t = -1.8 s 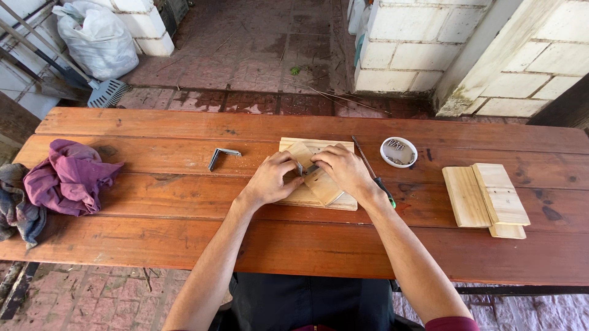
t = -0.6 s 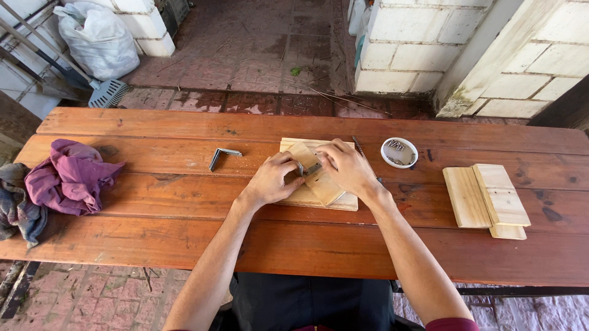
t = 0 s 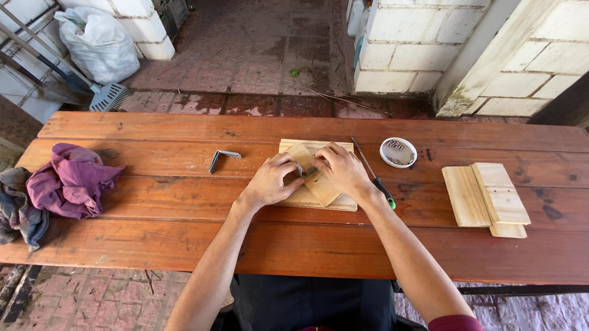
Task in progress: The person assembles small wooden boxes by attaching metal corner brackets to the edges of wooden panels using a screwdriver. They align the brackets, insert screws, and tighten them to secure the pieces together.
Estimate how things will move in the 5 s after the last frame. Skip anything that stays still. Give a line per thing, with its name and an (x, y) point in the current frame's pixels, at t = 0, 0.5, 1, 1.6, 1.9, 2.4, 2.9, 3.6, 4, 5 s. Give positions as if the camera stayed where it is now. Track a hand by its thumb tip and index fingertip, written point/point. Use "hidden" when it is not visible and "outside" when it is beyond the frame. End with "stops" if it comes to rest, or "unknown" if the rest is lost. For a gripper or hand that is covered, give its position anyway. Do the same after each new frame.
green and black screwdriver: (375, 177) (375, 177) (375, 177) (373, 177) (382, 150) (321, 127) (322, 131) (328, 131) (333, 133) (324, 133)
metal corner bracket: (307, 171) (307, 171) (306, 170) (306, 171) (308, 172) (303, 173) (309, 175) (319, 176) stops
left hand: (303, 180)/(298, 175) (303, 181)/(299, 174) (303, 181)/(299, 174) (305, 184)/(297, 178) (318, 187)/(311, 180) (291, 169)/(293, 151) (299, 173)/(301, 163) (308, 175)/(308, 166) (310, 175)/(314, 168) (304, 169)/(313, 166)
right hand: (313, 162)/(316, 159) (315, 164)/(317, 161) (314, 164)/(316, 161) (372, 196)/(381, 179) (388, 153)/(400, 145) (329, 115)/(340, 84) (332, 118)/(340, 87) (337, 115)/(342, 83) (341, 118)/(345, 86) (338, 108)/(331, 101)

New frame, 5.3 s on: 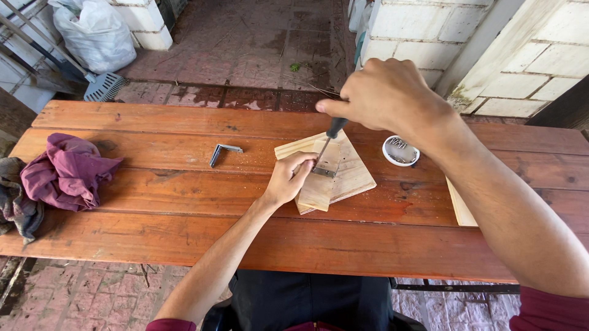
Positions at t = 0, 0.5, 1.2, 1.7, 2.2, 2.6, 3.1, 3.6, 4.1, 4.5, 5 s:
green and black screwdriver: (332, 131) (327, 127) (322, 126) (325, 130) (322, 124) (328, 126) (322, 127) (319, 126) (325, 129) (326, 132) (322, 138)
right hand: (318, 107)/(361, 112) (321, 116)/(352, 106) (329, 116)/(322, 105) (321, 128)/(318, 98) (314, 101)/(336, 108) (323, 127)/(332, 119) (325, 130)/(328, 121) (325, 126)/(324, 116) (330, 138)/(333, 124) (318, 133)/(329, 117) (323, 142)/(329, 124)

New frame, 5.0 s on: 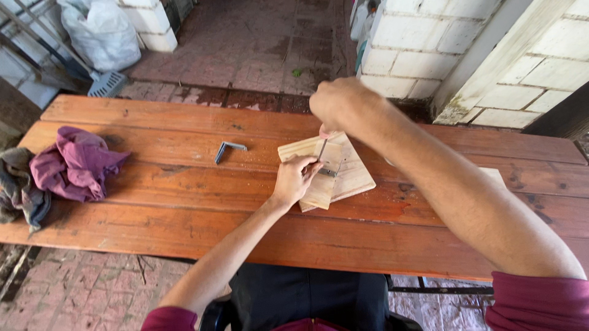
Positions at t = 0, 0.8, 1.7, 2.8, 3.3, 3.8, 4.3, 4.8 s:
green and black screwdriver: (327, 136) (332, 129) (332, 130) (322, 122) (327, 130) (327, 130) (330, 138) (363, 139)
left hand: (323, 164)/(320, 160) (324, 164)/(324, 160) (323, 162)/(324, 159) (320, 160)/(322, 156) (323, 163)/(324, 158) (322, 163)/(322, 158) (324, 186)/(316, 155) (336, 203)/(319, 157)
right hand: (327, 140)/(334, 122) (323, 131)/(335, 116) (325, 125)/(336, 119) (333, 124)/(322, 115) (329, 131)/(331, 124) (337, 114)/(335, 112) (335, 141)/(347, 125) (374, 143)/(371, 134)

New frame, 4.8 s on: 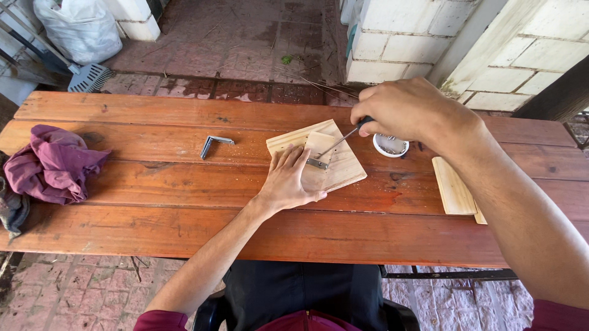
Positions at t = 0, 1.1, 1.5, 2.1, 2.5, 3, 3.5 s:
green and black screwdriver: (352, 131) (340, 131) (341, 129) (327, 134) (336, 134) (372, 147) hidden
left hand: (327, 197)/(309, 151) (324, 198)/(309, 150) (325, 198)/(309, 150) (323, 198)/(309, 150) (322, 196)/(310, 151) (303, 183)/(301, 142) (294, 176)/(297, 142)
right hand: (363, 136)/(360, 127) (347, 133)/(345, 126) (347, 131)/(344, 123) (330, 132)/(340, 118) (333, 128)/(346, 117) (376, 162)/(387, 166) (340, 141)/(346, 136)

